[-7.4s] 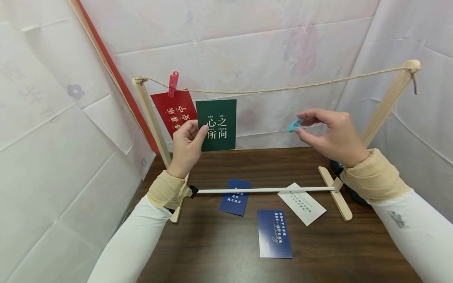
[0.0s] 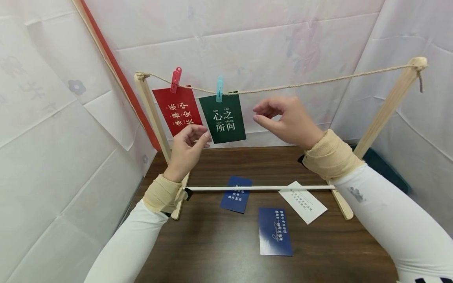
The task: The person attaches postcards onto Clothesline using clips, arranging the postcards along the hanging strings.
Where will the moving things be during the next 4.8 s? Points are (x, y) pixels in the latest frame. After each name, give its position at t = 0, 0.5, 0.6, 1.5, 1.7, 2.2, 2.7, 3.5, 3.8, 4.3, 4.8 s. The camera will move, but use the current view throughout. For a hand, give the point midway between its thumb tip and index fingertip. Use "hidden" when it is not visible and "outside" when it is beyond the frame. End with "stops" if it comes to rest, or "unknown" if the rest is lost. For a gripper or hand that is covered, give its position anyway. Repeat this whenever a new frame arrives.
left hand: (202, 132) (207, 141) (209, 143) (217, 158) (219, 161) (223, 168) (224, 174) (228, 184) (231, 191) (232, 200) (234, 210)
right hand: (249, 116) (258, 125) (260, 127) (273, 141) (276, 144) (281, 151) (286, 158) (293, 167) (298, 169) (306, 173) (316, 177)

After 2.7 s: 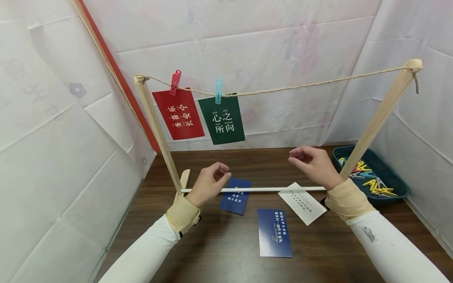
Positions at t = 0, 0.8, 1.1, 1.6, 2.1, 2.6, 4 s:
navy postcard with four short lines of text: (236, 196) (236, 196) (236, 196) (236, 196) (236, 197) (237, 197) (236, 207)
left hand: (223, 174) (228, 184) (230, 191) (232, 200) (234, 209) (236, 210) (229, 227)
right hand: (285, 158) (292, 167) (296, 169) (304, 172) (315, 176) (325, 179) (353, 177)

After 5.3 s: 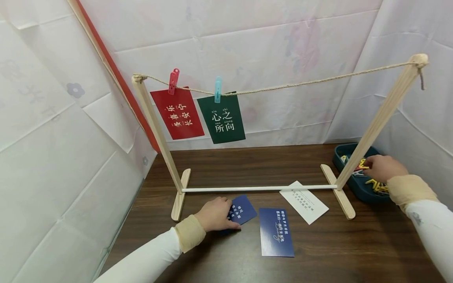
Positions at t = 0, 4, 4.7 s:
navy postcard with four short lines of text: (239, 212) (238, 186) (245, 176)
left hand: (229, 216) (228, 182) (234, 176)

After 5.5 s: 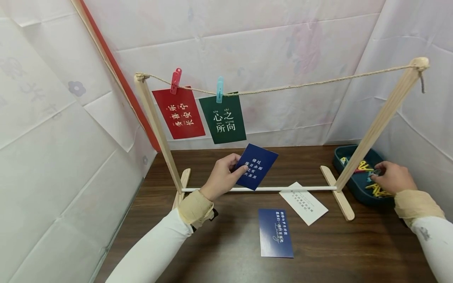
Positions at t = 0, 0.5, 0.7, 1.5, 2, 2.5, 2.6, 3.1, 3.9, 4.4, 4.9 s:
navy postcard with four short lines of text: (254, 167) (256, 159) (256, 156) (259, 150) (261, 146) (261, 144) (261, 143) (263, 139) (264, 132) (264, 129) (264, 126)
gray clip: (376, 171) (376, 169) (377, 168) (375, 164) (373, 162) (373, 160) (373, 159) (370, 156) (355, 147) (345, 140) (337, 133)
left hand: (240, 167) (241, 160) (242, 157) (245, 150) (246, 147) (247, 144) (247, 144) (248, 141) (249, 134) (249, 132) (250, 129)
right hand: (373, 174) (374, 170) (373, 169) (372, 165) (372, 162) (371, 159) (371, 159) (369, 156) (353, 148) (345, 142) (336, 134)

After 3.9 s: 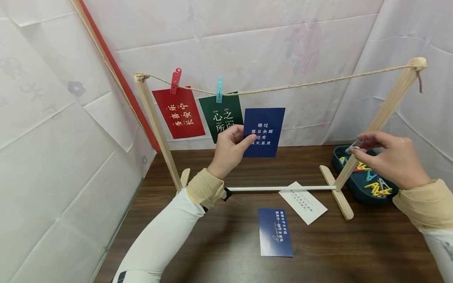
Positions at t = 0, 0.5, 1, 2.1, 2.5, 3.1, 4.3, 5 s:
navy postcard with four short lines of text: (263, 132) (263, 129) (264, 126) (264, 122) stops
gray clip: (354, 146) (344, 140) (336, 133) (312, 110) (304, 99) (296, 89) (271, 84) (268, 89)
left hand: (249, 134) (249, 131) (249, 129) (250, 125) stops
right hand: (352, 147) (343, 141) (335, 134) (313, 109) (305, 97) (298, 87) (270, 75) (265, 78)

